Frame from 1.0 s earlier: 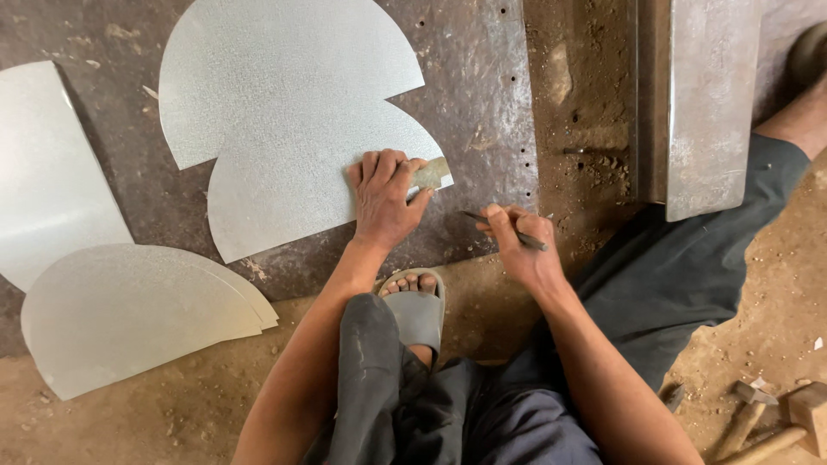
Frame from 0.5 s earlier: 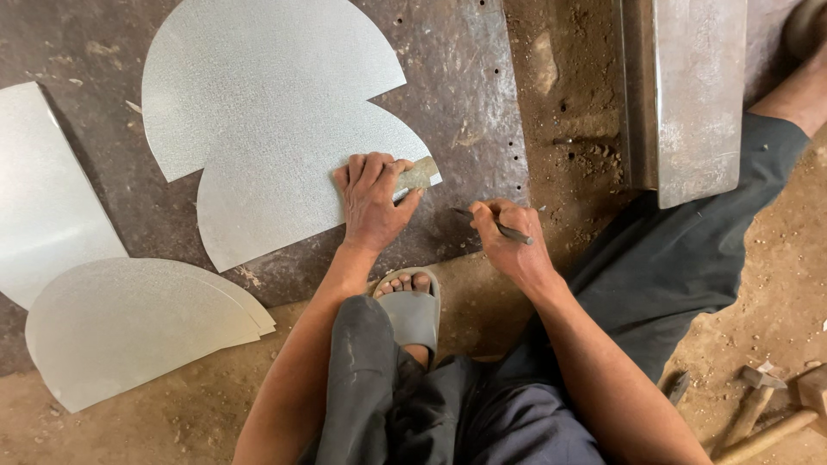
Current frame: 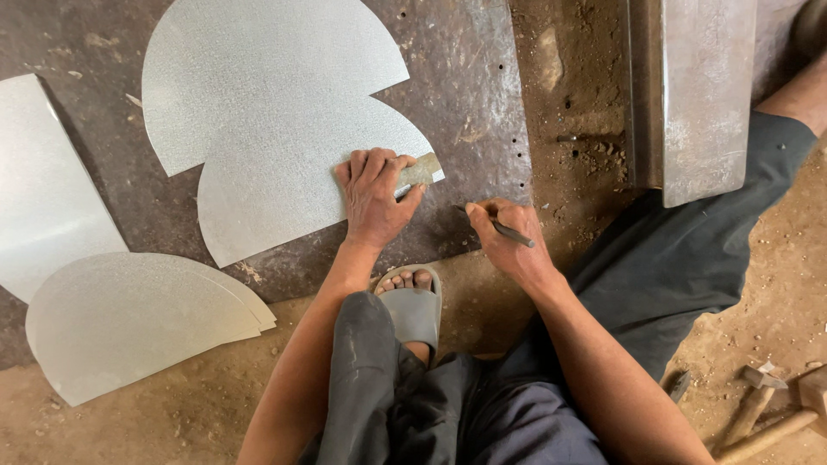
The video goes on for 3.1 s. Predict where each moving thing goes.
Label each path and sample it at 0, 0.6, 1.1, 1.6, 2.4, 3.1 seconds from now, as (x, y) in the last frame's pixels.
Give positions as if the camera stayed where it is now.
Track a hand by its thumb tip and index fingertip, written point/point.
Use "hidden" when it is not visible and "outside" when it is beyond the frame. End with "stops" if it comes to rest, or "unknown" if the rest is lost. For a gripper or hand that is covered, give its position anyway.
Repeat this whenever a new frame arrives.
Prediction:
dark metal scribe: (500, 227) (478, 195) (484, 200) (481, 200) (471, 216) (436, 236)
left hand: (422, 190)/(411, 166) (421, 186)/(413, 163) (386, 207)/(377, 180) (385, 203)/(375, 178) (385, 184)/(424, 164) (376, 168)/(423, 164)
right hand: (472, 206)/(478, 212) (455, 177)/(455, 177) (456, 179)/(453, 175) (454, 179)/(453, 176) (443, 192)/(441, 185) (416, 218)/(410, 212)

